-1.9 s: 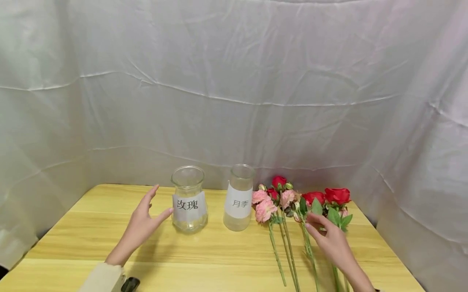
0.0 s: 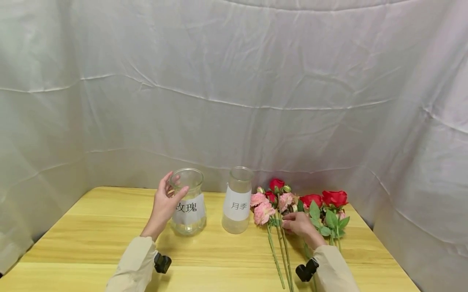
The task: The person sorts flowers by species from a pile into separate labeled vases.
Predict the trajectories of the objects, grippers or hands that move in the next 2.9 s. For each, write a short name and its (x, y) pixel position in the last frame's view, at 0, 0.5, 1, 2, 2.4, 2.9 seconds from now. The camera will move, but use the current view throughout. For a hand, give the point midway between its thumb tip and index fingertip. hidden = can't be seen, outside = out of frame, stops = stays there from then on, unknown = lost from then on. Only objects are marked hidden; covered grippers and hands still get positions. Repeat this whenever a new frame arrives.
red rose with bare stem: (282, 224) (288, 213) (293, 203) (305, 183) (299, 174) (283, 158)
right hand: (284, 221) (288, 212) (295, 199) (304, 184) (300, 174) (283, 157)

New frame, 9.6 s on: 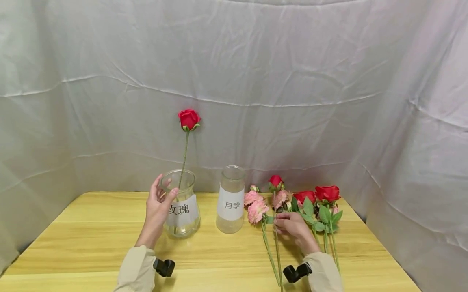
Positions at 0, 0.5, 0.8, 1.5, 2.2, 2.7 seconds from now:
red rose with bare stem: (276, 223) (283, 211) (285, 206) (284, 202) (273, 173) (260, 158)
right hand: (276, 219) (284, 207) (287, 205) (287, 199) (277, 170) (264, 155)

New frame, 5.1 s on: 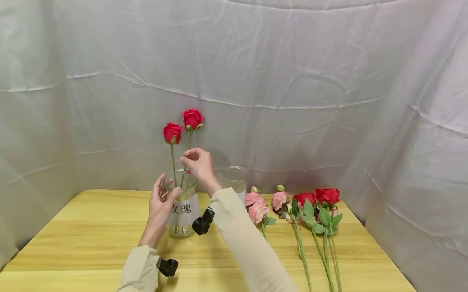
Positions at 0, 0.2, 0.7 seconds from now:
right hand: (183, 157) (185, 158) (192, 152)

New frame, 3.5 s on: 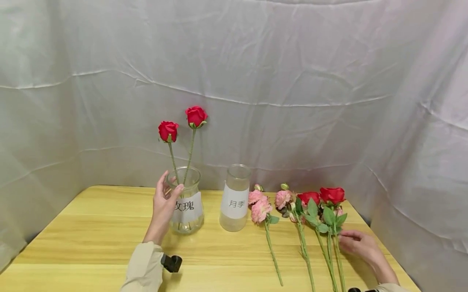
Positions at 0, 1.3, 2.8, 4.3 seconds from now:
large red rose with leaves: (335, 225) (338, 222) (319, 197) (287, 150)
right hand: (340, 238) (335, 229) (318, 198) (282, 154)

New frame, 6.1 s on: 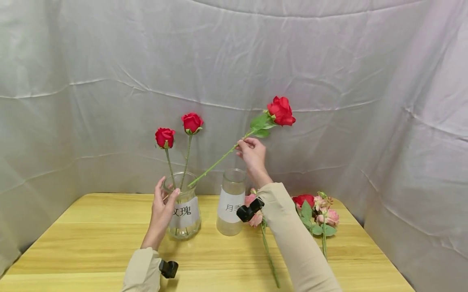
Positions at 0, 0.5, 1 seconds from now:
large red rose with leaves: (246, 136) (236, 138) (225, 143)
right hand: (241, 141) (231, 142) (221, 146)

